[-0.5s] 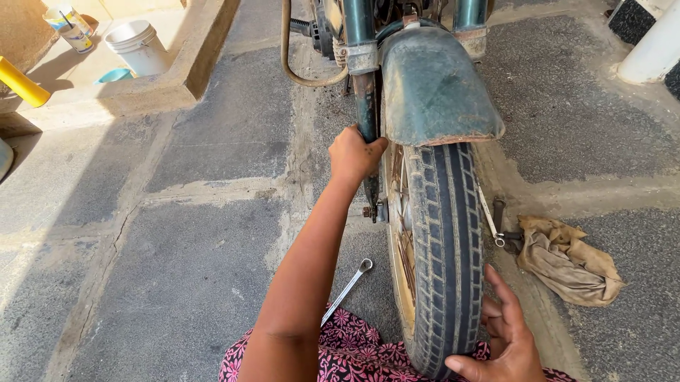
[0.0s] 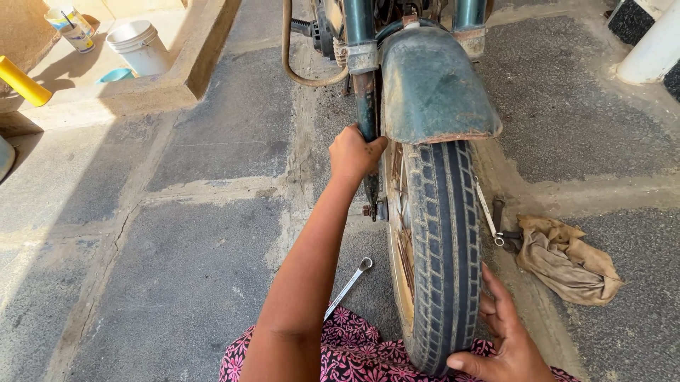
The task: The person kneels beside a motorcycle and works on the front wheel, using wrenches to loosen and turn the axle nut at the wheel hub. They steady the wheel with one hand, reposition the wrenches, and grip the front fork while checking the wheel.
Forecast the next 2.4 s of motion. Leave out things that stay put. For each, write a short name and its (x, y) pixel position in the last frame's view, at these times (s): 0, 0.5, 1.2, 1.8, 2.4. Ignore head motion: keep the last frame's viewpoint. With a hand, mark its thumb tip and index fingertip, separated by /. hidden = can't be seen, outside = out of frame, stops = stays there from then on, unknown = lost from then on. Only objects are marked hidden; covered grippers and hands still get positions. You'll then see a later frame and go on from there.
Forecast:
right hand: (455, 351)/(486, 266) (465, 350)/(489, 263) (467, 350)/(489, 264) (478, 349)/(496, 262) (565, 281)/(565, 266)

